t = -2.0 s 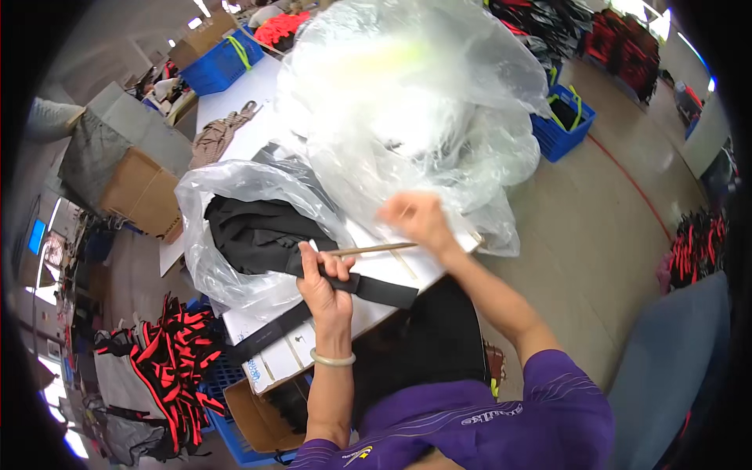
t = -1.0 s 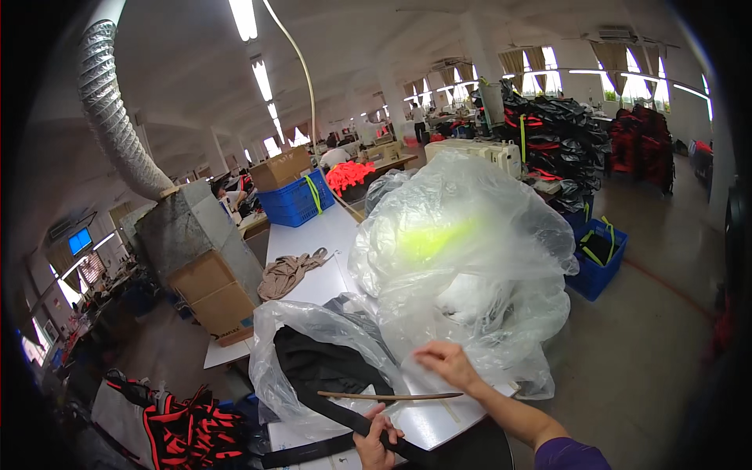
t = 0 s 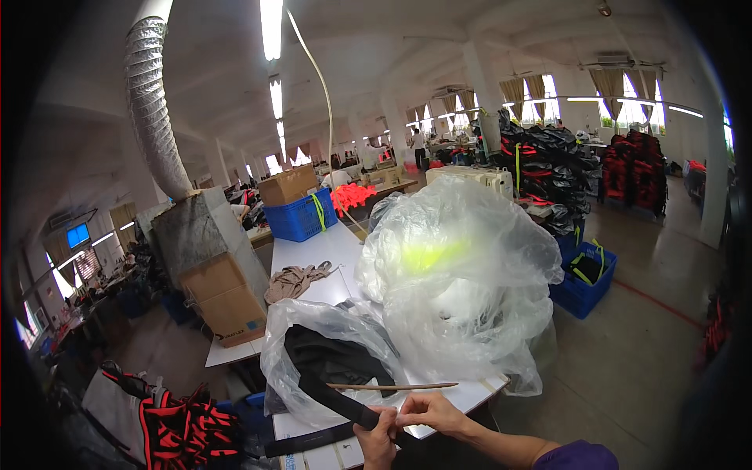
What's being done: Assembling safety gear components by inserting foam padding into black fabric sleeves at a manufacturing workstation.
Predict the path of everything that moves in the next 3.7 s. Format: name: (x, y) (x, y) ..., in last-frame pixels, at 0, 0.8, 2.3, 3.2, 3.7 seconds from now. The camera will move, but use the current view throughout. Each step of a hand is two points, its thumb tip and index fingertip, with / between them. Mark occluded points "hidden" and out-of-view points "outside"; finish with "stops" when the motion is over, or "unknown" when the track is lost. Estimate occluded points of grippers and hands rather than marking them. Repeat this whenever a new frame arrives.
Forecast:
long black fabric sleeve: (360, 414) (351, 415) (347, 418) (336, 423) (342, 423)
white foam strip: (396, 409) (415, 428) (410, 428) (386, 432) (384, 432)
left hand: (381, 408)/(387, 415) (347, 400)/(364, 409) (342, 406)/(359, 413) (317, 409)/(336, 416) (326, 408)/(341, 417)
right hand: (401, 421)/(402, 419) (400, 429)/(414, 425) (400, 435)/(402, 423) (398, 440)/(402, 432) (394, 440)/(395, 434)

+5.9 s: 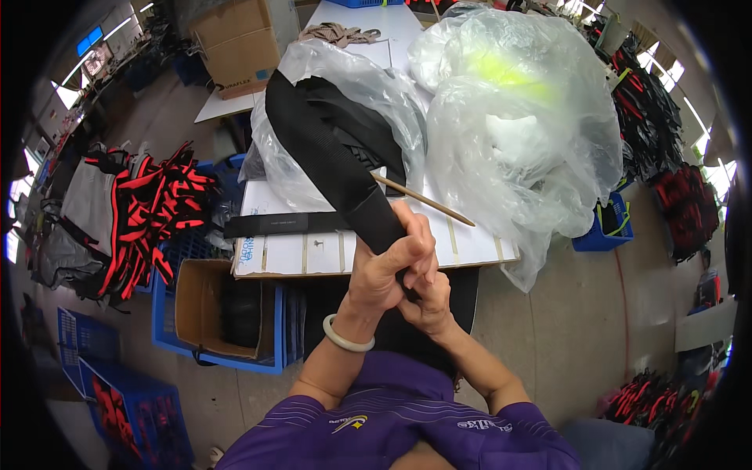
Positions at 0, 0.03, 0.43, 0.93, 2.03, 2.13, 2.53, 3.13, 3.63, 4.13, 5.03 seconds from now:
long black fabric sleeve: (358, 200) (356, 201) (365, 232) (364, 220) (413, 244) (420, 247) (428, 250) (421, 249) (427, 249) (430, 251) (435, 249)
left hand: (413, 241)/(414, 244) (413, 246)/(413, 248) (465, 308)/(438, 297) (326, 184)/(376, 181) (419, 286)/(432, 250) (414, 292)/(432, 258) (426, 281)/(443, 254) (431, 275)/(446, 254) (424, 277)/(443, 254) stops
right hand: (391, 292)/(395, 278) (389, 294)/(394, 280) (391, 301)/(394, 286) (414, 246)/(409, 228) (444, 262)/(445, 246) (457, 270)/(459, 251) (460, 275)/(463, 257) (462, 273)/(464, 257) (483, 258)/(486, 242) (478, 254)/(483, 239) (486, 247)/(489, 245)

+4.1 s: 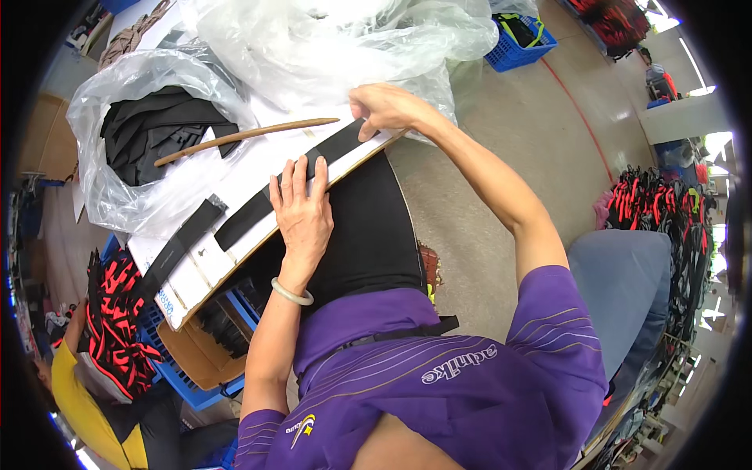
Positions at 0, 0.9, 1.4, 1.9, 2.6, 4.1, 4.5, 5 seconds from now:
long black fabric sleeve: (294, 179) (298, 173) (300, 179) (298, 179) (183, 247) (178, 249) stops
short black fabric sleeve: hidden hidden hidden hidden hidden (195, 210) (215, 203) (246, 189)
left hand: (321, 198)/(324, 161) (314, 200)/(321, 163) (324, 190)/(325, 165) (327, 193)/(323, 160) (195, 266)/(187, 248) (190, 215)/(202, 208) (207, 207)/(225, 188) (241, 192)/(257, 181)
right hand: (366, 135)/(363, 115) (369, 123)/(372, 118) (382, 118)/(386, 113) (382, 116)/(384, 109) (221, 142)/(220, 136) (240, 195)/(220, 170) (260, 204)/(241, 166) (288, 175)/(268, 160)

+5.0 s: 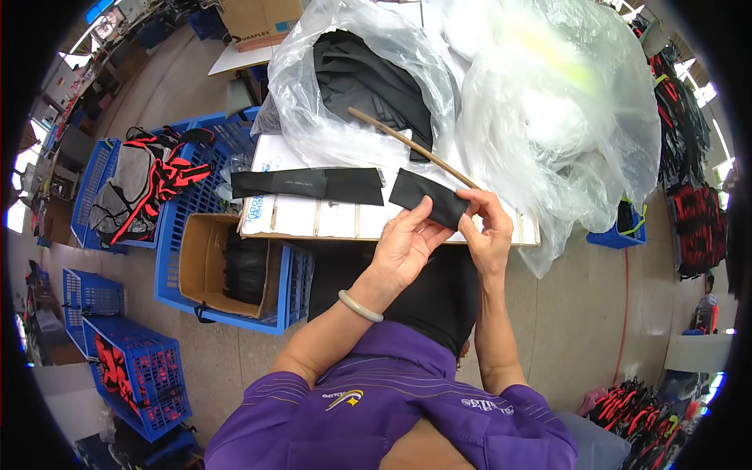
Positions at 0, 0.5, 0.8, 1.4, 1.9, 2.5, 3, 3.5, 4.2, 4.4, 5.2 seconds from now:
short black fabric sleeve: (429, 199) (447, 202) (456, 192) (456, 200) (451, 160) (446, 151) (455, 164) (448, 166) (437, 166) (439, 182) (443, 186)
left hand: (425, 197)/(436, 200) (459, 233)/(455, 202) (448, 219)/(452, 206) (445, 208)/(446, 207) (447, 185)/(449, 179) (434, 169)/(446, 165) (440, 171)/(448, 174) (439, 165)/(436, 175) (432, 169)/(430, 178) (429, 172)/(425, 181) (436, 174)/(435, 177)
right hand: (464, 216)/(463, 196) (472, 219)/(472, 205) (467, 220)/(468, 205) (465, 204)/(466, 219) (469, 186)/(471, 174) (454, 173)/(470, 169) (468, 191)/(479, 168) (458, 189)/(469, 171) (453, 184)/(452, 160) (454, 188)/(442, 158) (459, 196)/(449, 167)

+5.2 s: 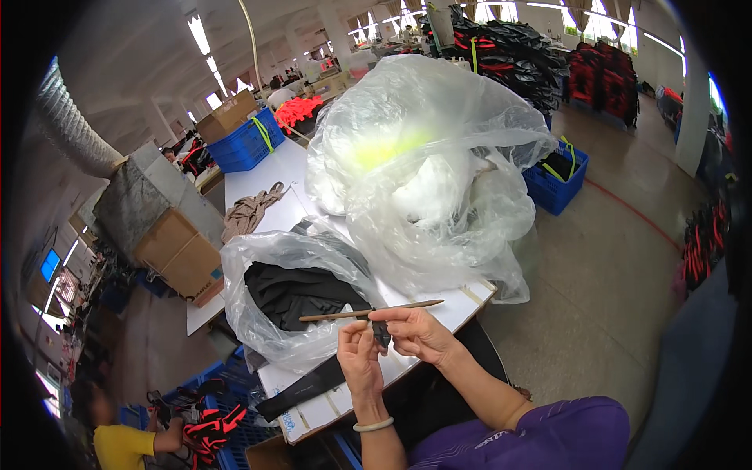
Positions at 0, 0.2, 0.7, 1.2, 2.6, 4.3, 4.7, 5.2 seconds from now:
short black fabric sleeve: (380, 333) (385, 332) (380, 327) (379, 315) (375, 323) (351, 335) (350, 336) (341, 337)
left hand: (368, 330)/(370, 332) (379, 337)/(380, 326) (368, 338)/(371, 326) (370, 332)/(368, 316) (360, 326)/(369, 312) (319, 312)/(337, 325) (330, 319)/(348, 324) (329, 319)/(345, 330)
right hand: (392, 330)/(375, 317) (396, 331)/(381, 316) (386, 328)/(385, 320) (379, 333)/(388, 328) (393, 315)/(392, 317) (364, 338)/(352, 338) (356, 345)/(345, 341) (352, 342)/(358, 341)

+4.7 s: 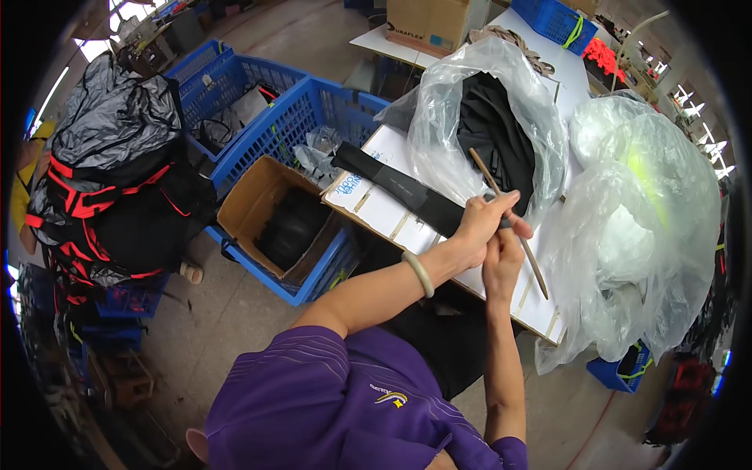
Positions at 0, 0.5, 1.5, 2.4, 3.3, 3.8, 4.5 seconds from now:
short black fabric sleeve: (503, 222) (504, 215) (480, 199) (469, 221) (427, 158) (454, 144) (434, 117)
pointed wooden stick: (513, 223) (513, 223) (513, 223) (513, 223) (476, 255) (453, 247) (445, 219)
left hand: (518, 195)/(518, 216) (517, 194)/(513, 217) (503, 210)/(502, 231) (487, 195)/(481, 216) (424, 121)/(437, 146) (469, 139)/(460, 168) (437, 109)/(439, 146)
right hand: (493, 230)/(493, 217) (502, 229)/(507, 235) (476, 244)/(477, 221) (463, 263)/(465, 251) (501, 325)/(513, 304) (463, 310)/(469, 287) (457, 297)/(459, 275)

